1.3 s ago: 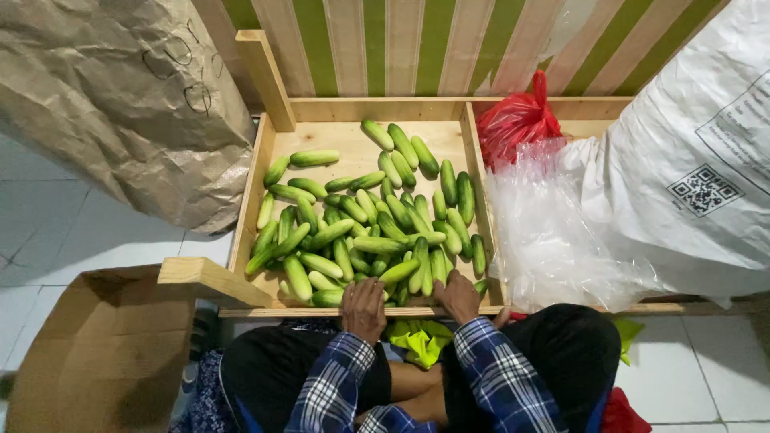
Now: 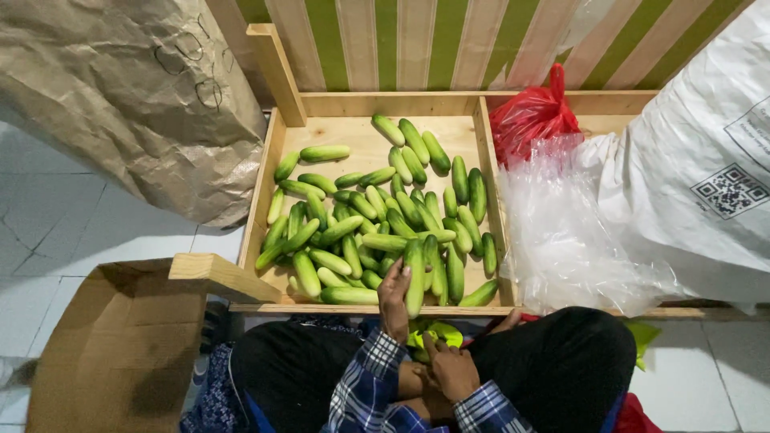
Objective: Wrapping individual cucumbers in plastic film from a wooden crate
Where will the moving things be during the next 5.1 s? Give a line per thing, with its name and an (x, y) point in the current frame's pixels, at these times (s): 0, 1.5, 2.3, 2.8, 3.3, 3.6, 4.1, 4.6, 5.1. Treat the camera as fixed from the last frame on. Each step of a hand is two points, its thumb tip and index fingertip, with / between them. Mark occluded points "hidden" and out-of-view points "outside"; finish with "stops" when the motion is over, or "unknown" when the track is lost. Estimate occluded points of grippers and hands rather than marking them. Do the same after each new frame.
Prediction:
green cucumber: (414, 277) (423, 319) (421, 312) (424, 315) (421, 299) (421, 301) (427, 307) (426, 316) (425, 302)
neon yellow-green cloth: (436, 336) (437, 298) (444, 301) (442, 287) (428, 304) (433, 289) (444, 293) (444, 281) (433, 295)
left hand: (409, 268)/(412, 255) (415, 291)/(422, 276) (410, 285)/(428, 270) (414, 288)/(427, 271) (410, 282)/(423, 267) (412, 283)/(414, 264) (418, 282)/(420, 262) (421, 287)/(428, 287) (420, 283)/(423, 276)
right hand: (416, 369)/(425, 334) (446, 293)/(445, 276) (445, 273)/(442, 255) (447, 278)/(447, 258) (445, 320)/(435, 299) (445, 307)/(436, 282) (453, 275)/(445, 256) (456, 274)/(448, 257) (456, 336)/(442, 288)

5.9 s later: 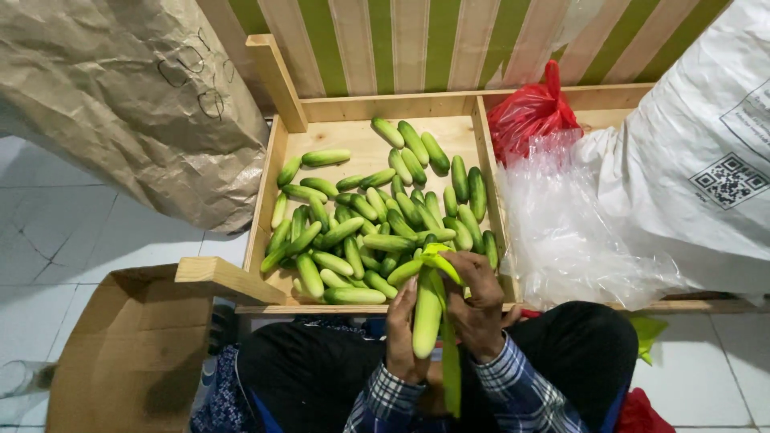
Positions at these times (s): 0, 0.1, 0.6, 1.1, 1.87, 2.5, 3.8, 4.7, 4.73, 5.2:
green cucumber: (427, 310) (424, 304) (423, 313) (404, 298) (416, 290) (520, 237) (573, 193) (538, 228) (536, 228) (508, 219)
neon yellow-green cloth: (445, 283) (434, 281) (437, 283) (429, 297) (430, 339) (426, 326) stops
clear plastic sleeve: hidden hidden hidden hidden hidden hidden (536, 239) (495, 209) (494, 209) (448, 254)
left hand: (411, 282)/(432, 269) (413, 281)/(418, 278) (418, 284)/(427, 279) (392, 274)/(397, 276) (405, 269)/(401, 254) (504, 231)/(493, 217) (532, 252)/(530, 232) (496, 200)/(490, 195) (487, 201)/(480, 195) (437, 252)/(442, 241)
right hand: (451, 276)/(443, 255) (453, 317)/(440, 277) (439, 284)/(444, 265) (430, 288)/(426, 274) (443, 300)/(435, 286) (518, 258)/(524, 241) (547, 207)/(554, 201) (510, 247)/(511, 228) (507, 246)/(510, 226) (470, 248)/(475, 218)

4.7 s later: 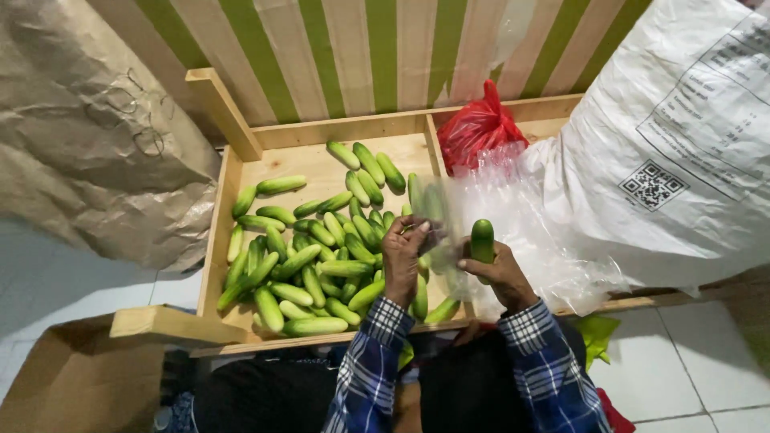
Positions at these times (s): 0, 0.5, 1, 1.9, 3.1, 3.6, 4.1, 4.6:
green cucumber: (482, 244) (447, 242) (464, 239) (454, 253) (417, 267) (417, 279) (382, 292) (373, 300)
clear plastic sleeve: (440, 229) (395, 280) (383, 289) (361, 293) (367, 297) (367, 306) (369, 300) (372, 293)
left hand: (432, 222)/(426, 216) (386, 279)/(389, 267) (359, 324)/(355, 309) (294, 294)/(277, 287) (349, 286)/(353, 275) (365, 279)/(366, 269) (363, 273)/(373, 271) (352, 266)/(365, 268)
right hand: (457, 264)/(458, 244) (414, 273)/(417, 243) (426, 260)/(434, 241) (419, 274)/(428, 258) (411, 271)/(400, 255) (402, 303)/(412, 260) (373, 315)/(368, 281) (376, 318)/(359, 285)

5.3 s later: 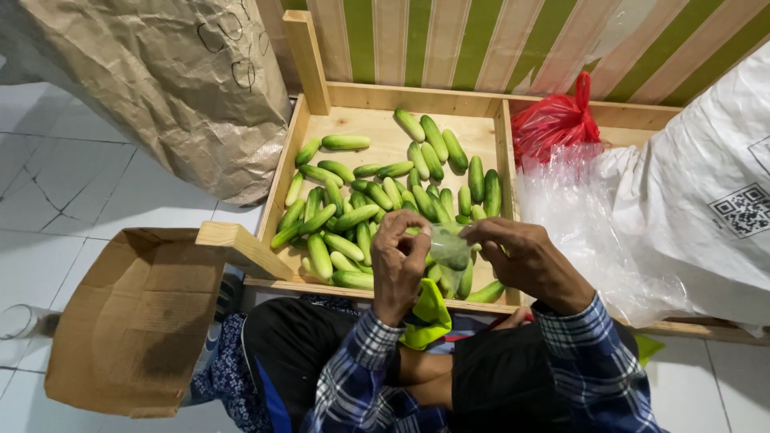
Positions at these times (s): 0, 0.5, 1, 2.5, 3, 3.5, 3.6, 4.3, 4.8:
green cucumber: (449, 253) (450, 265) (441, 244) (437, 243) (436, 252) (435, 249) (435, 249) (432, 258) (430, 262)
clear plastic sleeve: (448, 247) (454, 259) (439, 242) (437, 241) (435, 250) (435, 247) (435, 246) (434, 249) (431, 254)
left hand: (426, 231)/(429, 229) (451, 244)/(447, 241) (429, 227)/(426, 231) (415, 227)/(419, 223) (424, 235)/(422, 235) (434, 231)/(434, 227) (436, 230)/(436, 224) (452, 238)/(445, 229) (444, 236)/(437, 232)
right hand: (483, 241)/(461, 243) (469, 263)/(468, 253) (469, 235)/(464, 229) (456, 228)/(458, 219) (453, 237)/(455, 227) (449, 234)/(452, 225) (447, 234)/(450, 224) (444, 235)/(445, 225) (442, 240)/(437, 229)

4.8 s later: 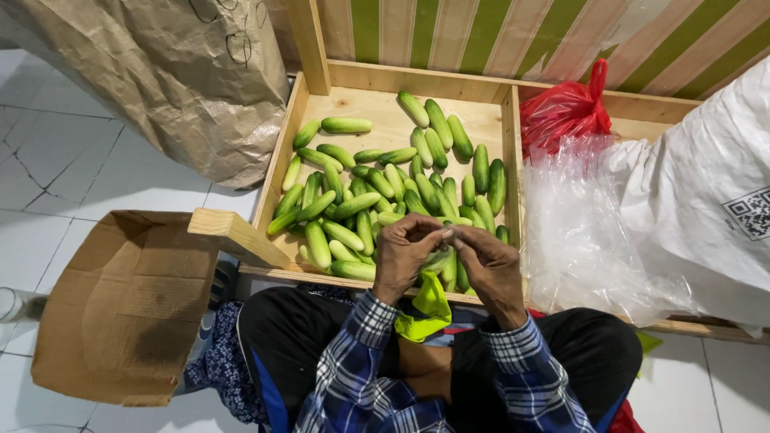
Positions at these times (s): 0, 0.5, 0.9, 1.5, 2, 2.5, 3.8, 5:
green cucumber: (438, 260) (436, 259) (440, 266) (432, 298) (428, 293) (424, 297) (434, 308) (407, 242)
clear plastic sleeve: (439, 251) (436, 251) (443, 255) (438, 282) (440, 271) (434, 271) (436, 297) (407, 243)
left hand: (453, 233)/(446, 228) (445, 226)/(447, 223) (452, 236)/(460, 226) (451, 232)/(458, 248) (455, 240)/(451, 261) (452, 238)/(450, 260) (453, 251)/(441, 277) (414, 234)/(428, 258)
right hand: (452, 238)/(448, 227) (442, 235)/(442, 224) (447, 235)/(443, 223) (454, 241)/(442, 227) (467, 226)/(460, 226) (473, 236)/(453, 230) (463, 251)/(450, 241) (427, 257)/(413, 241)

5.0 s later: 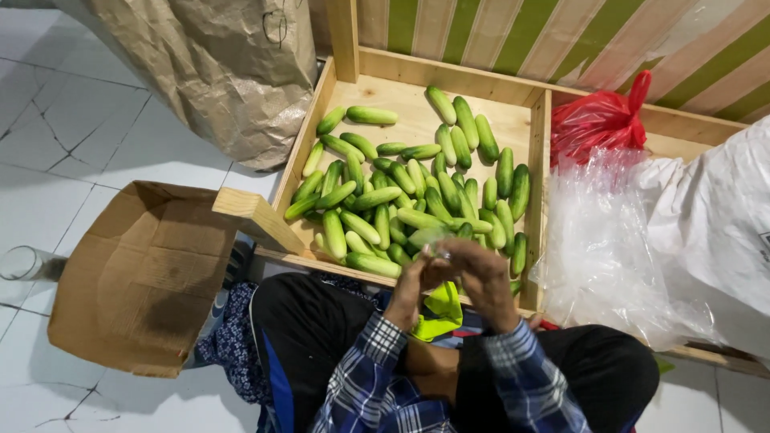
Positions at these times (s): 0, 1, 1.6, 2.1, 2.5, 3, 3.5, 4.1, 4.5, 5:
green cucumber: (431, 243) (453, 251) (429, 263) (431, 274) (432, 274) (435, 279) (436, 291) (441, 292) stops
clear plastic sleeve: (431, 244) (452, 250) (427, 253) (429, 265) (431, 266) (432, 266) (434, 265) (439, 266) stops
left hand: (439, 235)/(451, 261) (419, 268)/(424, 261) (417, 243)/(422, 236) (423, 256)/(421, 255) (423, 257)/(422, 257) (430, 253)/(431, 248) (428, 259)/(422, 244) (433, 261)/(428, 250) (434, 268)/(432, 257) (438, 261)/(434, 249)
right hand: (449, 260)/(437, 243) (420, 291)/(418, 283) (432, 235)/(427, 231) (427, 254)/(426, 250) (427, 257)/(429, 249) (426, 261)/(428, 247) (435, 256)/(435, 251) (444, 259)/(441, 260) stops

